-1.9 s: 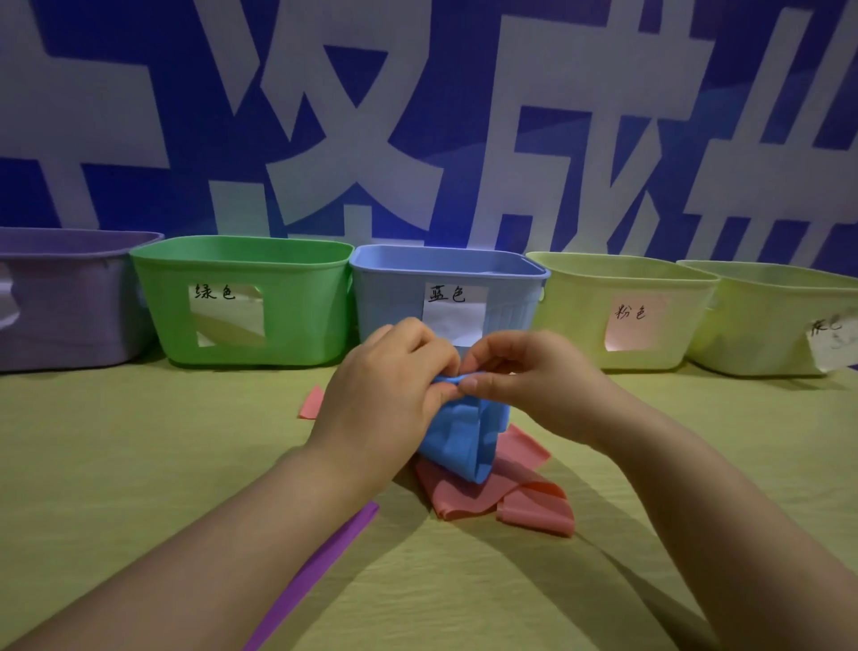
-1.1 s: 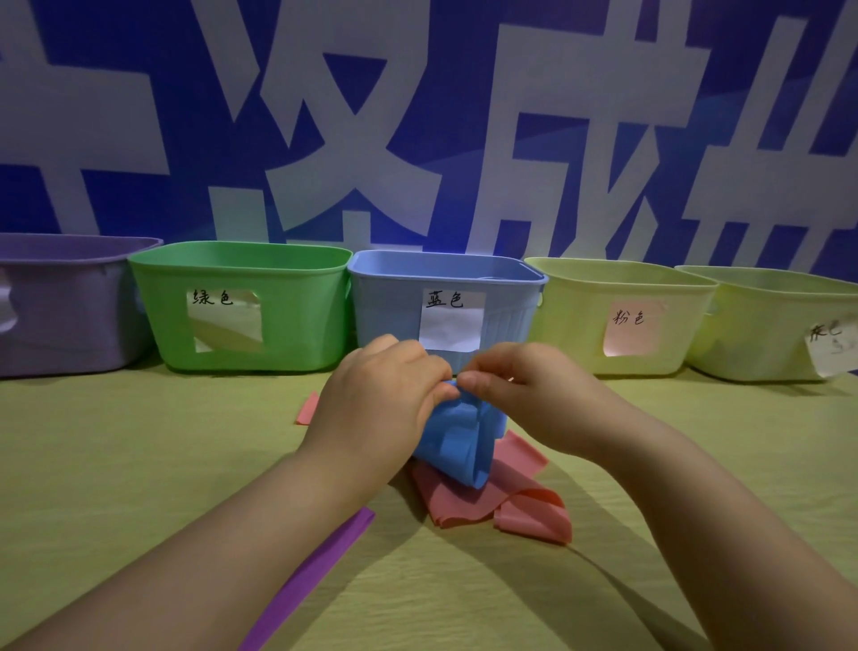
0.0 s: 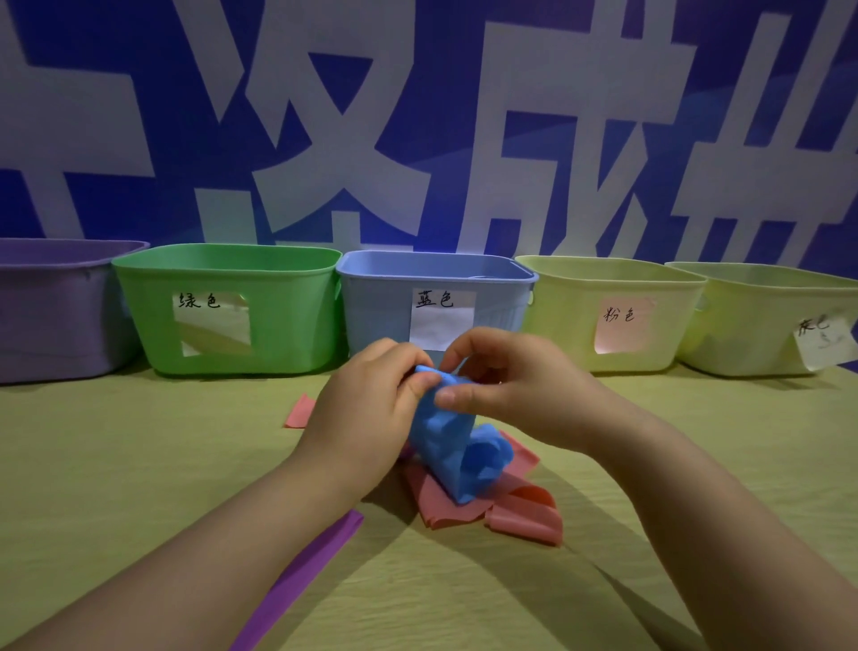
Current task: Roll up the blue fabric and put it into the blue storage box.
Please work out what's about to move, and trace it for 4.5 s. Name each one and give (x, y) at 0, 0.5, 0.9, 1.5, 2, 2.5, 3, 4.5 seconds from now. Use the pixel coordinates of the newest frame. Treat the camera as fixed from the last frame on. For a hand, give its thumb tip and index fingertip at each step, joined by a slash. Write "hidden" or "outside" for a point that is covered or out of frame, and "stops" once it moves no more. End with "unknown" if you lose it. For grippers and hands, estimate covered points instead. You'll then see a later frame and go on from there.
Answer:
blue fabric band: (453, 440) (459, 429) (460, 419) (456, 417) (459, 415) (465, 412) (456, 400) (443, 406)
left hand: (437, 369)/(431, 379) (441, 378)/(439, 373) (441, 365)/(432, 371) (432, 366)/(432, 359) (453, 377)/(442, 369) (451, 373)/(446, 356) (441, 358)/(431, 349) (440, 359)/(431, 356)
right hand: (421, 394)/(439, 379) (438, 367)/(435, 381) (438, 379)/(451, 365) (425, 378)/(441, 356) (439, 357)/(443, 378) (438, 356)/(443, 371) (442, 358)/(447, 361) (428, 360)/(433, 342)

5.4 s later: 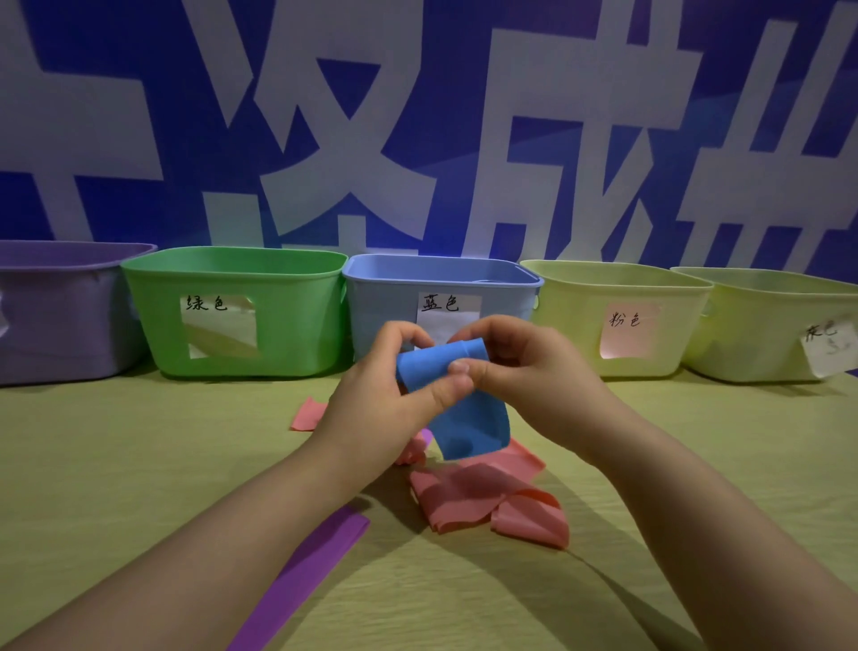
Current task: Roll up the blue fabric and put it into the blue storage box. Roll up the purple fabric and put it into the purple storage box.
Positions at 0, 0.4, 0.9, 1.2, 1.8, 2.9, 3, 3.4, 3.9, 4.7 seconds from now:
blue fabric band: (459, 403) (451, 388) (443, 363) (446, 371) (439, 355) (439, 261) hidden hidden hidden hidden
purple fabric band: (425, 436) (425, 436) (425, 436) (425, 436) (425, 436) (425, 436) (425, 436) (425, 436) (387, 404) (443, 325)
pink fabric band: (412, 451) (412, 451) (412, 451) (412, 451) (412, 451) (412, 451) (412, 451) (412, 451) (412, 451) (361, 421)
left hand: (478, 369)/(434, 357) (472, 362)/(445, 369) (450, 365)/(437, 360) (441, 355)/(447, 366) (441, 352)/(433, 361) (424, 253)/(423, 240) (419, 248)/(418, 237) (420, 272)/(418, 294) (410, 306)/(402, 335) (370, 347)/(398, 344)
right hand: (439, 364)/(446, 351) (438, 359)/(435, 335) (444, 352)/(444, 338) (444, 366)/(449, 355) (440, 365)/(433, 331) (444, 264)/(443, 247) (443, 265)/(439, 251) (445, 321)/(437, 332) (427, 390)/(444, 395) (449, 390)/(443, 360)

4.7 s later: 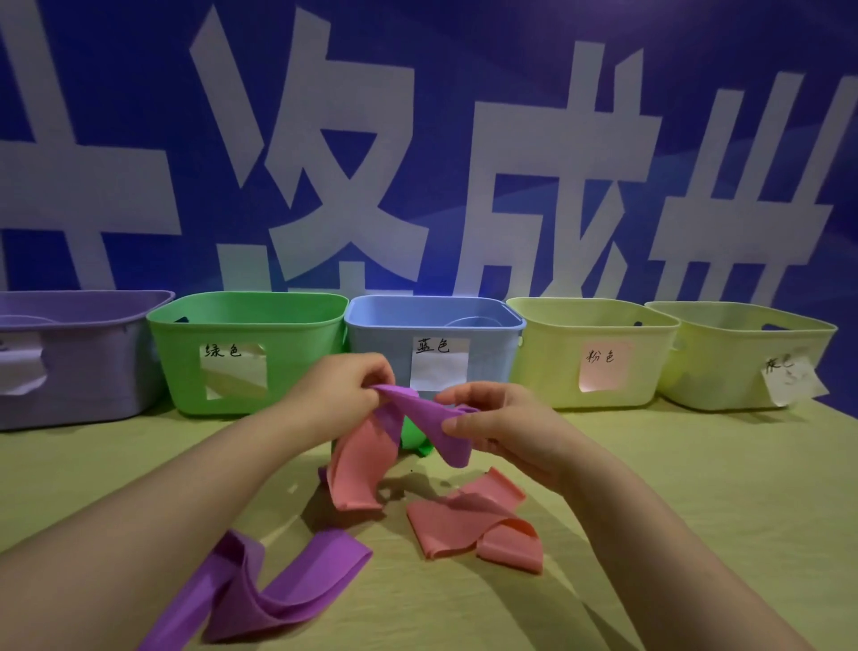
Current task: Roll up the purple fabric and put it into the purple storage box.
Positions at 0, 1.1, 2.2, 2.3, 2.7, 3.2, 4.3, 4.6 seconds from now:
purple fabric band: (422, 416) (445, 425) (430, 443) (432, 446) (434, 445) (436, 450) (434, 454) (441, 451)
pink fabric band: (362, 460) (293, 477) stops
left hand: (370, 393)/(394, 392) (465, 399)/(473, 356) (420, 411)/(431, 400) (423, 414)/(434, 400) (427, 421)/(436, 407) (430, 422)/(431, 416) (426, 409)/(431, 422) (445, 425)/(443, 423)
right hand: (438, 434)/(432, 408) (453, 388)/(460, 350) (429, 430)/(433, 402) (433, 427)/(436, 401) (428, 435)/(435, 404) (431, 427)/(438, 412) (427, 446)/(435, 423) (434, 436)/(442, 418)

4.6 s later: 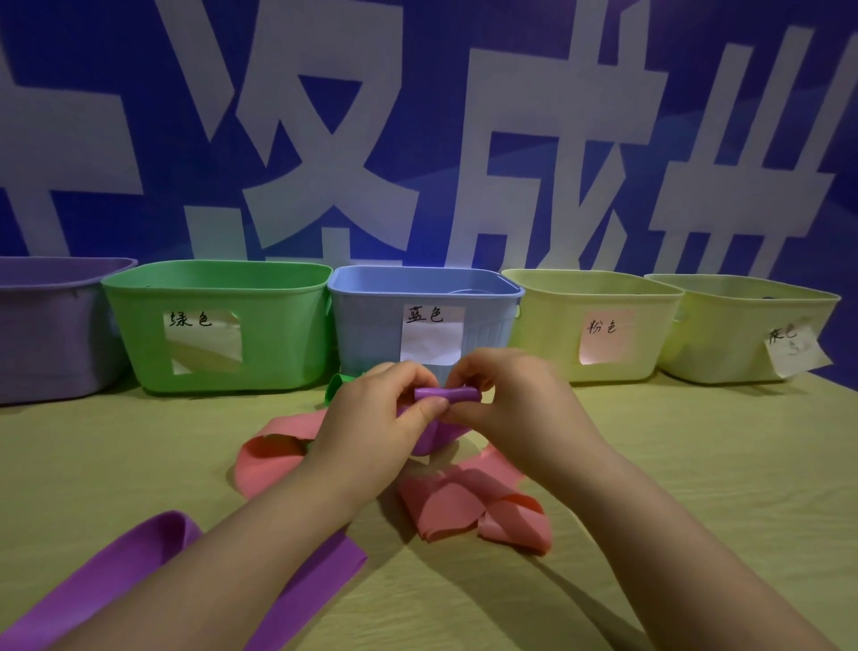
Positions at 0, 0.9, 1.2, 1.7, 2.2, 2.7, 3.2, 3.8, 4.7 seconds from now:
purple fabric band: (440, 417) (433, 417) (437, 415) (441, 416) (437, 423) (436, 409) (434, 422) (425, 418) (409, 421)
left hand: (442, 393)/(440, 390) (436, 384)/(422, 399) (446, 394)/(436, 384) (436, 383)/(434, 364) (429, 381)/(433, 356) (428, 373)/(431, 367) (431, 371)/(437, 354) (426, 362)/(419, 360) (433, 338)/(394, 385)
right hand: (430, 404)/(439, 385) (428, 403)/(432, 380) (441, 378)/(444, 388) (442, 383)/(442, 376) (437, 391)/(437, 377) (434, 384)/(440, 373) (440, 357)/(461, 406) (446, 349)/(444, 386) (412, 394)/(416, 360)

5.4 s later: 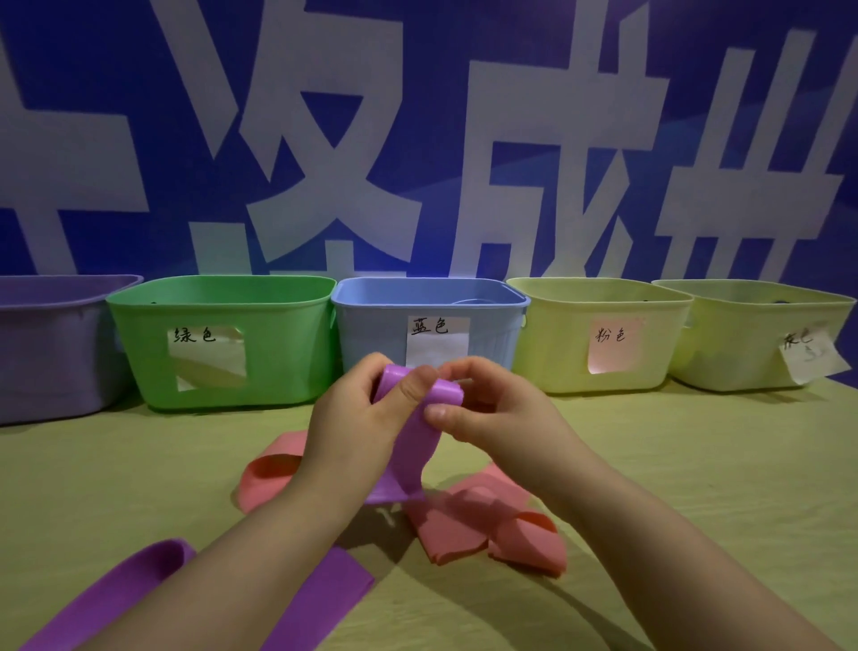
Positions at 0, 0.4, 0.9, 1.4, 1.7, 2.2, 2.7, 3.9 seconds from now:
purple fabric band: (412, 430) (429, 407) (428, 383) (409, 383) (411, 351) (21, 271) outside hidden
purple fabric band: (150, 575) (150, 575) (150, 575) (150, 575) (150, 575) (150, 575) hidden (137, 609)
left hand: (434, 372)/(406, 395) (448, 387)/(438, 381) (453, 391)/(431, 378) (436, 364)/(392, 391) (447, 343)/(412, 360) (18, 290)/outside outside (190, 552)/(214, 509)
right hand: (417, 411)/(420, 383) (455, 355)/(449, 416) (449, 369)/(432, 387) (426, 393)/(416, 371) (419, 374)/(412, 354) (46, 282)/(28, 265) outside (153, 376)/(141, 383)

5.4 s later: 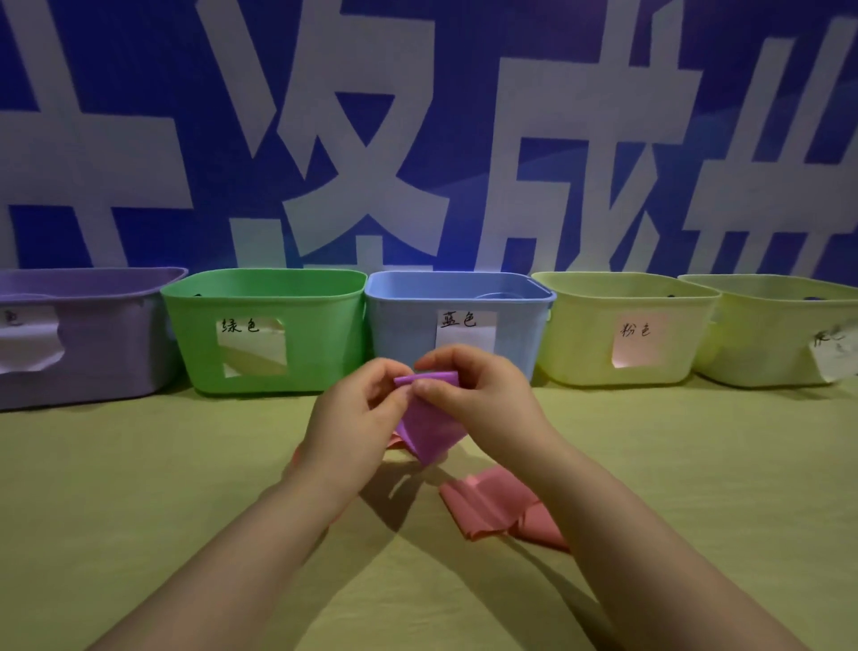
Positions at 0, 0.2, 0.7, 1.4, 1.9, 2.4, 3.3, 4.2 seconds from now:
purple fabric band: (429, 419) (421, 421) (406, 434) (410, 441) (405, 432) (410, 439) (415, 458) (425, 451)
left hand: (410, 388)/(421, 382) (404, 388)/(415, 377) (405, 379)/(422, 374) (408, 377)/(412, 378) (410, 374)/(419, 361) (408, 378)/(416, 373) (434, 404)/(430, 394) (437, 394)/(423, 395)
right hand: (406, 381)/(410, 370) (403, 388)/(412, 382) (408, 375)/(413, 364) (406, 374)/(414, 376) (412, 374)/(415, 361) (411, 373)/(415, 372) (423, 391)/(428, 417) (427, 395)/(432, 403)

